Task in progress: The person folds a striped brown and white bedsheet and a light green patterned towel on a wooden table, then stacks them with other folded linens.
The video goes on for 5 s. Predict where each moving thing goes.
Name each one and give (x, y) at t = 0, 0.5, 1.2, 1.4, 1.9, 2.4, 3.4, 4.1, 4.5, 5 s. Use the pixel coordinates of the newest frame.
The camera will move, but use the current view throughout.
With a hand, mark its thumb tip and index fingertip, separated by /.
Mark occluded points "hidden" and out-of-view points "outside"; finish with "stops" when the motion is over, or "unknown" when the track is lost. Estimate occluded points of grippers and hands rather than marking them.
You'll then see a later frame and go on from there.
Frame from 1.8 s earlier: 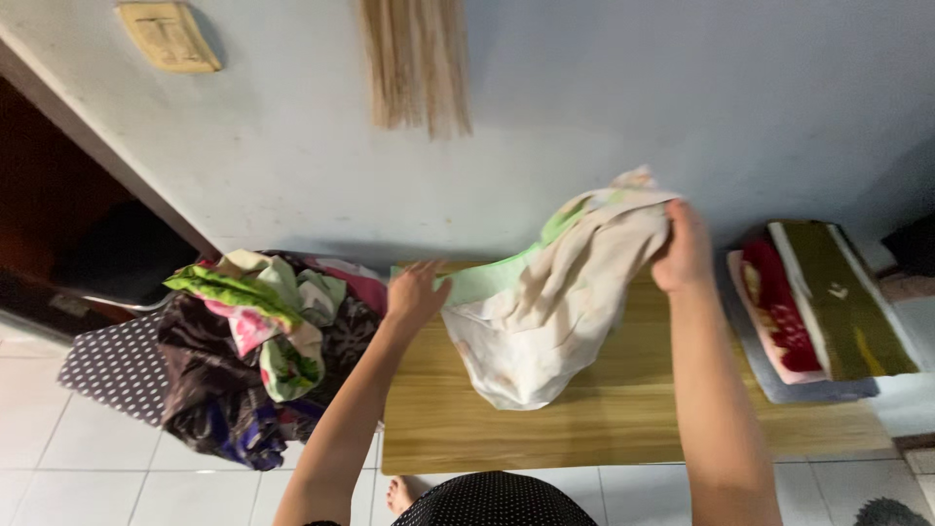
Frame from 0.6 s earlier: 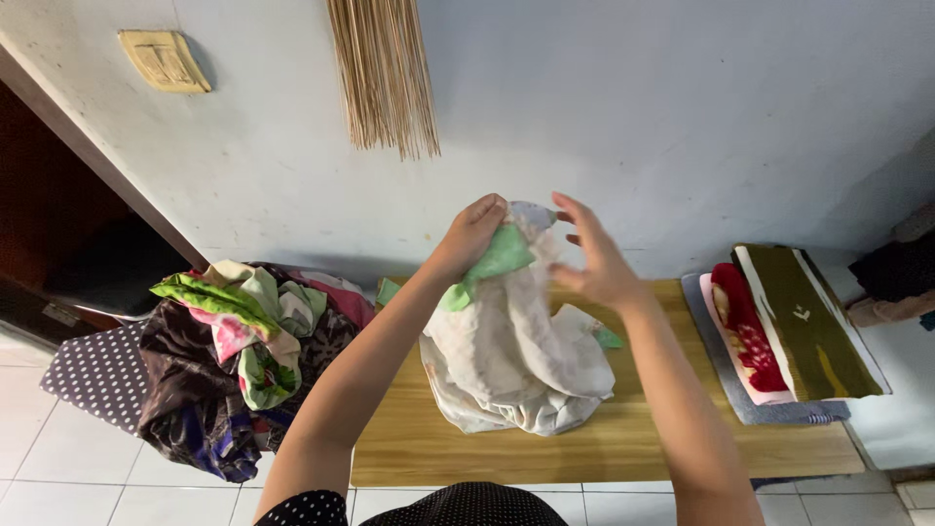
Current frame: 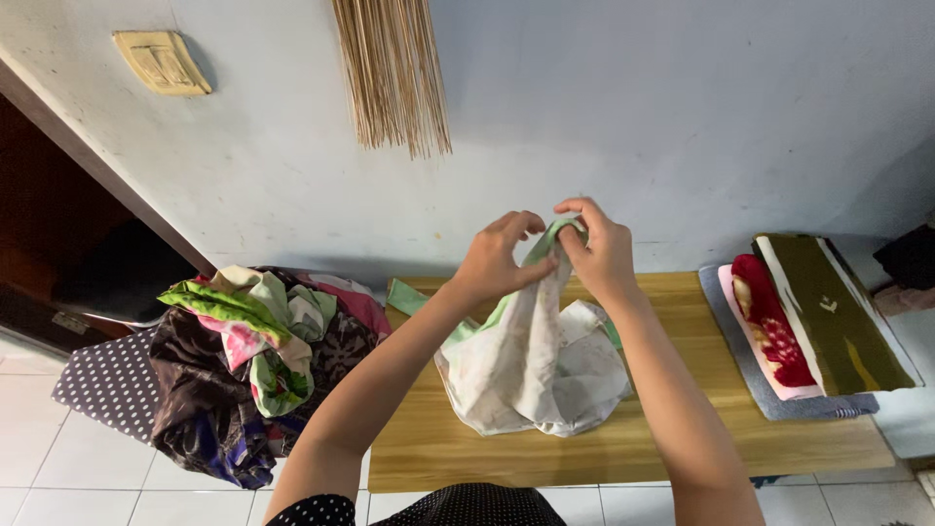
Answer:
white patterned cloth with green borders: (526, 348) (522, 329) (546, 324) (554, 323) (541, 315) (521, 377) (513, 377) (525, 367) (526, 364) (526, 350)
left hand: (543, 259)/(534, 228) (517, 222)/(521, 235) (412, 302)/(416, 296) (377, 293)/(373, 291) (286, 260)/(294, 269) (401, 276)/(398, 276) (506, 307)/(507, 314) (529, 295)/(523, 286) (518, 308)/(517, 302) (455, 373)/(453, 386)
right hand: (566, 226)/(557, 215) (599, 198)/(593, 214) (786, 180)/(774, 191) (830, 196)/(820, 210) (850, 210)/(836, 214) (656, 229)/(651, 240) (515, 331)/(519, 309) (552, 280)/(544, 290) (536, 256)/(531, 267) (558, 223)/(555, 234)

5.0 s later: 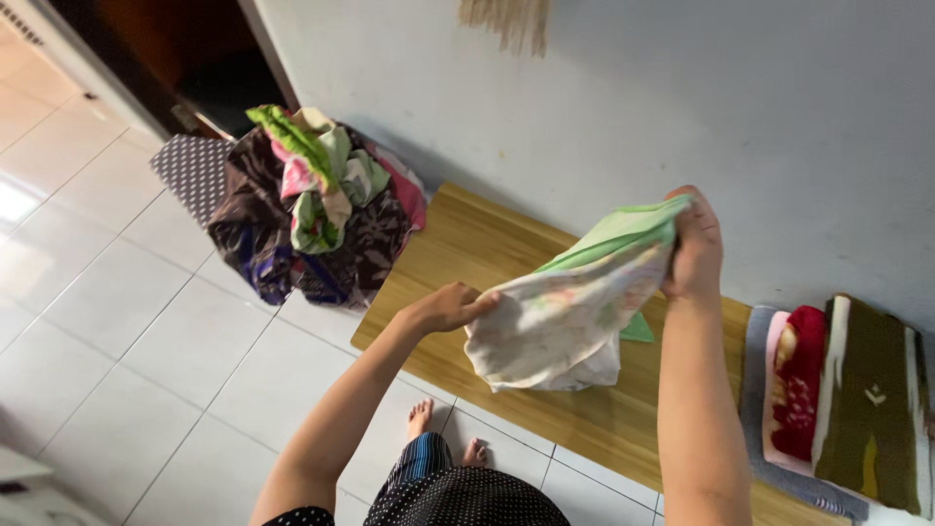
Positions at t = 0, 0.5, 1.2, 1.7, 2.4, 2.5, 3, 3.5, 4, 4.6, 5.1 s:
white patterned cloth with green borders: (577, 310) (502, 300) (318, 352) (214, 419) (282, 363) (303, 344) (344, 305) (297, 337) (260, 339) (225, 348) (218, 340)
left hand: (498, 297)/(490, 309) (391, 316)/(401, 329) (214, 419)/(224, 428) (182, 395)/(158, 374) (239, 398)/(245, 383) (242, 401)/(250, 400) (254, 427)/(256, 435) (120, 391)/(119, 401) (59, 399)/(44, 413) (31, 395)/(22, 399) outside
right hand: (683, 198)/(672, 209) (576, 183)/(568, 181) (314, 213)/(300, 218) (145, 344)/(151, 358) (258, 271)/(260, 281) (288, 242)/(283, 249) (385, 159)/(384, 175) (380, 195)/(376, 203) (355, 181)/(343, 184) (341, 199)/(349, 203) (328, 192)/(317, 187)

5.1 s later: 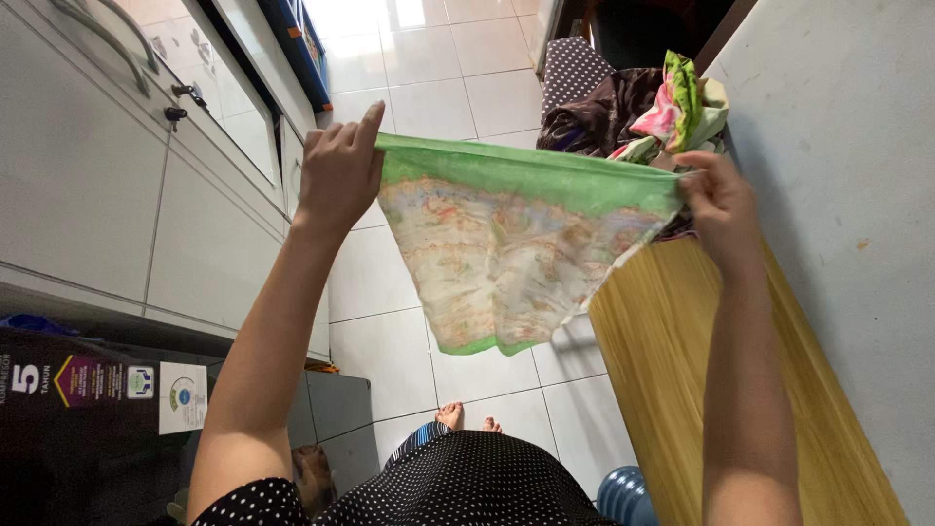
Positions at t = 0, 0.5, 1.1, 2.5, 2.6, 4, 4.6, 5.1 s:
white patterned cloth with green borders: (511, 234) (510, 225) (506, 234) (533, 310) (540, 306) (735, 400) (776, 434) (798, 437)
left hand: (382, 147)/(381, 124) (378, 153)/(372, 148) (370, 160)/(370, 157) (595, 233)/(596, 218) (593, 238)/(592, 220) (496, 198)/(498, 199) (720, 189)/(715, 186) (775, 221)/(769, 216)
right hand: (681, 176)/(674, 165) (688, 180)/(674, 178) (697, 198)/(681, 196) (597, 241)/(596, 241) (599, 238)/(596, 239) outside outside outside

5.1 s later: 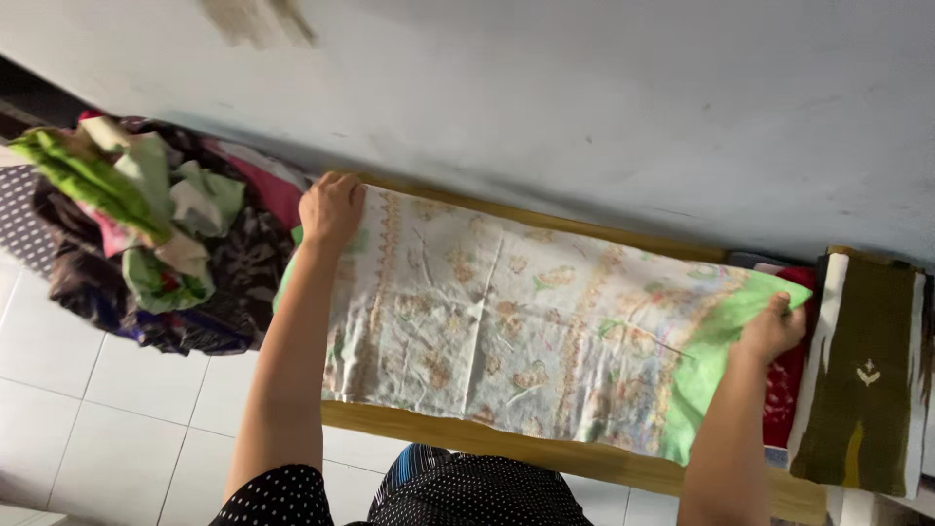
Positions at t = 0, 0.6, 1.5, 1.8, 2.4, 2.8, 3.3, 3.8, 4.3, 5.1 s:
white patterned cloth with green borders: (533, 324) (508, 312) (493, 311) (487, 326) (474, 345) (472, 348) (463, 346) (467, 359) (521, 307) (619, 304)
left hand: (361, 185)/(355, 181) (440, 314)/(427, 286) (436, 375)/(428, 339) (441, 414)/(416, 386) (440, 425)/(432, 430) (441, 433)/(443, 442) (396, 434)/(398, 422) (316, 396)/(317, 374) (308, 266)/(285, 220) (416, 107)/(434, 94)
right hand: (784, 291)/(776, 292) (584, 304)/(598, 277) (527, 338)/(540, 311) (516, 296)/(521, 268) (493, 250)/(500, 233) (494, 259)/(505, 249) (504, 240)/(497, 229) (586, 198)/(575, 187) (812, 185)/(811, 169) outside

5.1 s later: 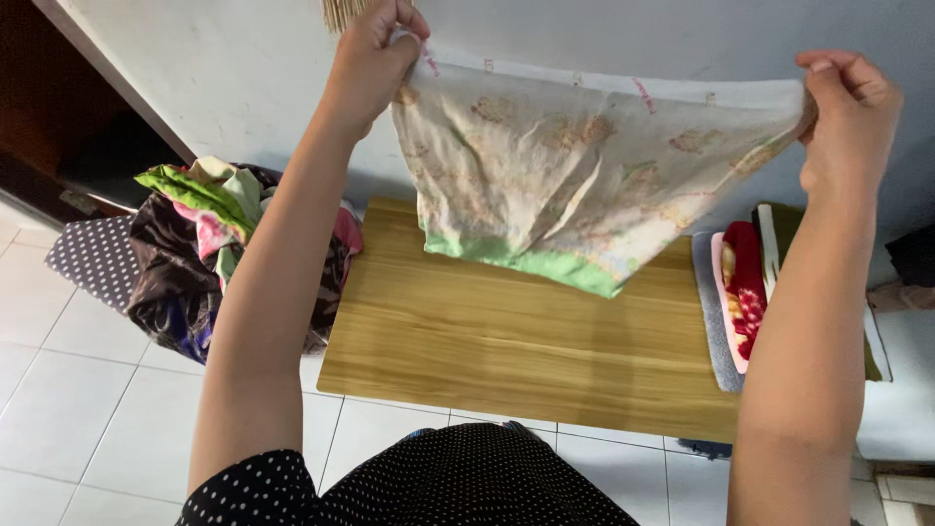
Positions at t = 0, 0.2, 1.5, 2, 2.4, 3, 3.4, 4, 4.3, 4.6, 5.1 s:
white patterned cloth with green borders: (562, 168) (565, 181) (542, 196) (523, 254) (504, 313) (498, 290) (493, 289) (491, 275) stops
left hand: (413, 43)/(423, 33) (427, 54)/(430, 39) (433, 71)/(439, 68) (414, 291)/(418, 285) (406, 393)/(410, 386) (412, 284)/(412, 291) (418, 248)/(416, 258) (475, 273)/(473, 260) (478, 277)/(467, 254) (445, 263)/(429, 237) (477, 321)/(465, 293)
right hand: (817, 73)/(802, 71) (811, 89)/(802, 74) (749, 122)/(737, 128) (658, 316)/(655, 317) (607, 406)/(602, 411) (608, 304)/(605, 304) (588, 269)/(585, 271) (512, 273)/(510, 252) (508, 282)/(513, 256) (553, 275)/(567, 253) (498, 317)/(506, 290)

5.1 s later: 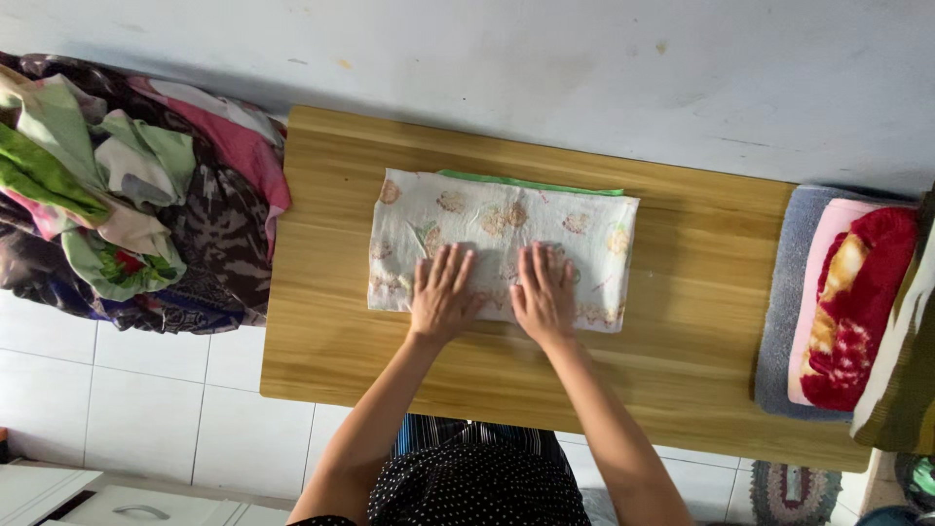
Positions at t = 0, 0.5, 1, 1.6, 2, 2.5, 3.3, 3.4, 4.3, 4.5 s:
white patterned cloth with green borders: (501, 248) (501, 248) (510, 245) (558, 239) (577, 253) (573, 249) (573, 249) (573, 249) (580, 275) (564, 287)
left hand: (482, 293)/(467, 249) (412, 272)/(376, 236) (405, 265)/(388, 250) (566, 296)/(567, 227) (577, 288)/(583, 259) (549, 282)/(546, 240) (531, 291)/(523, 241) (523, 299)/(517, 249) (521, 331)/(539, 311) (529, 328)/(538, 314)
right hand: (512, 283)/(527, 247) (582, 288)/(605, 257) (467, 227)/(486, 191) (582, 236)/(548, 219) (610, 264)/(598, 259) (630, 253)/(662, 226) (609, 224)/(641, 192) (587, 245)/(617, 217) (554, 348)/(570, 308) (587, 350)/(590, 322)

